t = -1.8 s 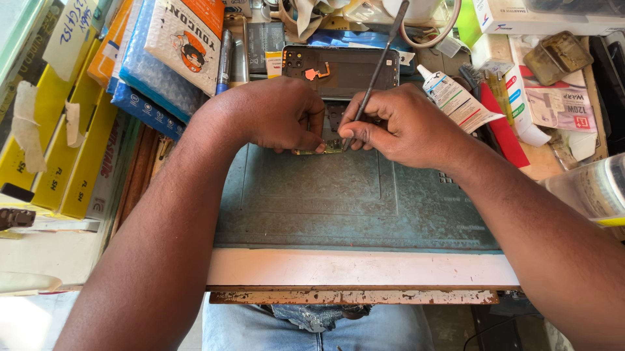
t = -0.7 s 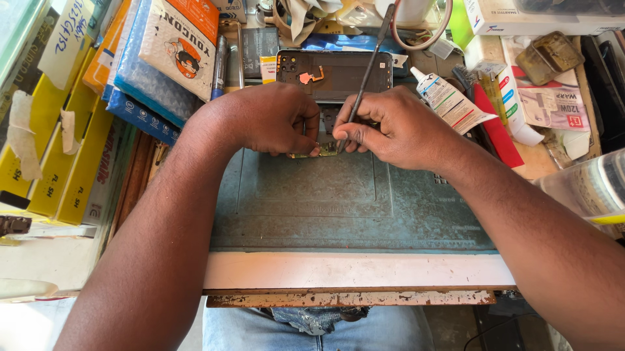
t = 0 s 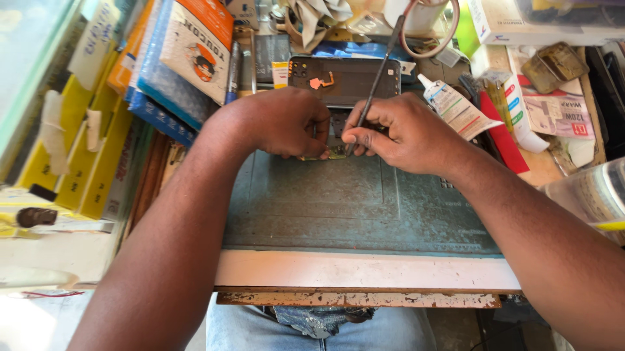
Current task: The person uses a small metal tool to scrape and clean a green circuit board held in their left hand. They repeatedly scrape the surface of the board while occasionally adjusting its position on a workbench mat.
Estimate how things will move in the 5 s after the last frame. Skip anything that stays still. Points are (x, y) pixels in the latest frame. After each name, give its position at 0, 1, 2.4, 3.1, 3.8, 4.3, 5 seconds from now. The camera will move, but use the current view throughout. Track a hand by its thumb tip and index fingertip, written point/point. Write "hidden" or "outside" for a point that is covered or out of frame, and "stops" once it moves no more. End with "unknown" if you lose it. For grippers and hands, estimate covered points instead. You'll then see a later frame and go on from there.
thin metal scraping tool: (380, 75) (417, 116) (423, 112) (396, 126) (373, 139) (392, 74) (376, 107)
small green circuit board: (325, 155) (342, 176) (325, 189) (285, 177) (286, 169) stops
left hand: (318, 156)/(311, 148) (336, 177)/(334, 163) (328, 190)/(315, 179) (286, 176)/(280, 170) (280, 162)/(276, 161) (269, 186)/(281, 154) (273, 186)/(268, 162)
right hand: (350, 134)/(349, 136) (372, 165)/(377, 163) (371, 116)/(368, 122) (272, 136)/(253, 112) (322, 124)/(309, 110) (325, 110)/(320, 126) (304, 141)/(311, 146)

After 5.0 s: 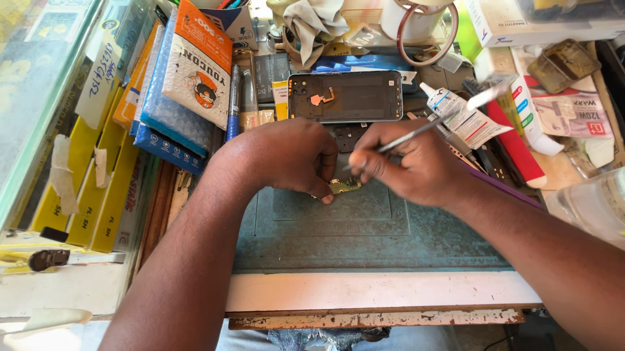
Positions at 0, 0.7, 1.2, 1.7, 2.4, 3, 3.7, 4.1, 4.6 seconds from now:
thin metal scraping tool: (426, 128) (434, 159) (422, 161) (418, 135) (425, 126) (418, 111) (407, 128) stops
left hand: (324, 206)/(318, 183) (324, 210)/(319, 182) (327, 192)/(303, 177) (331, 192)/(307, 178) (326, 197)/(318, 184) (326, 198)/(330, 181) (325, 198)/(331, 180) (326, 200)/(332, 181) (334, 189)/(335, 173)
right hand: (357, 163)/(361, 166) (362, 157)/(363, 155) (363, 159)/(354, 151) (366, 169)/(359, 166) (376, 160)/(370, 158) (368, 145)/(374, 157) (358, 160)/(364, 172) (357, 161)/(358, 170) (360, 155)/(364, 163)

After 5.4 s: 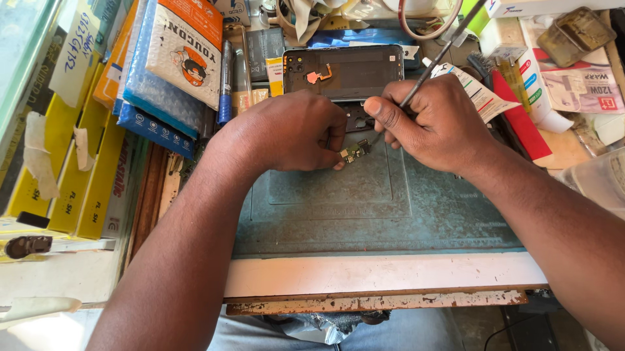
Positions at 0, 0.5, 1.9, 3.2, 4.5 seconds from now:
thin metal scraping tool: (428, 72) (440, 71) (424, 102) (413, 116) (423, 122)
left hand: (334, 168)/(324, 155) (328, 159)/(326, 147) (327, 155)/(326, 145) (326, 159)/(326, 152) (336, 170)/(327, 151)
right hand: (368, 104)/(384, 128) (378, 95)/(384, 119) (360, 133)/(374, 138) (357, 140)/(376, 144) (357, 145)/(366, 147)

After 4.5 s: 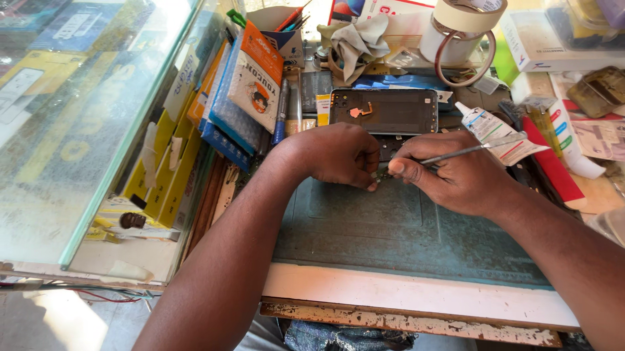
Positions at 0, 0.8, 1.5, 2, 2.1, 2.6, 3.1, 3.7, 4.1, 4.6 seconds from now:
thin metal scraping tool: (453, 154) (465, 157) (439, 131) (481, 141) (470, 151) (444, 164) (441, 115) (429, 121) (431, 119) (433, 117)
small green circuit board: (384, 175) (383, 177) (385, 180) (386, 186) (385, 185) (386, 189) stops
left hand: (371, 192)/(363, 175) (373, 192)/(358, 180) (360, 183)/(361, 178) (358, 193)/(357, 179) (359, 196)/(359, 180) (359, 191)/(358, 179) stops
right hand: (393, 170)/(400, 173) (401, 160)/(397, 160) (420, 132)/(408, 133) (413, 145)/(408, 163) (402, 159)/(401, 167) (402, 151)/(396, 137) (398, 159)/(393, 163) (393, 171)/(394, 174) (395, 165)/(393, 171) (396, 164)/(393, 171)

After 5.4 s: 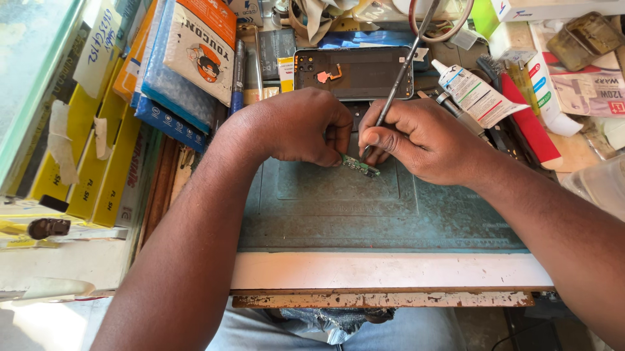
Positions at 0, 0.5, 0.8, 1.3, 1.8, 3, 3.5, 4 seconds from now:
thin metal scraping tool: (401, 75) (416, 86) (414, 84) (411, 80) (409, 79) (407, 83) (413, 77) (415, 88)

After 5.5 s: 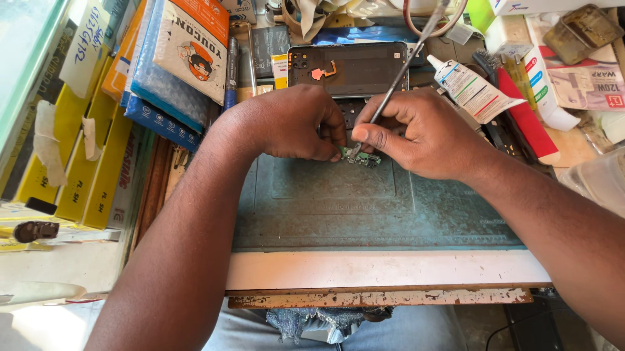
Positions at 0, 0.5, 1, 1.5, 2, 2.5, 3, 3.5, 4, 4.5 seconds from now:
thin metal scraping tool: (397, 81) (388, 80) (391, 77) (412, 68) (411, 71) (406, 80) (401, 76) (399, 79) (410, 79) (393, 81)
right hand: (358, 136)/(359, 135) (359, 137)/(363, 138) (361, 134)/(363, 132) (362, 123)/(362, 122) (365, 125)/(370, 121) (359, 134)/(363, 130) (359, 135)/(357, 122) (360, 136)/(358, 126) (359, 132)/(360, 124) (361, 139)/(362, 134)

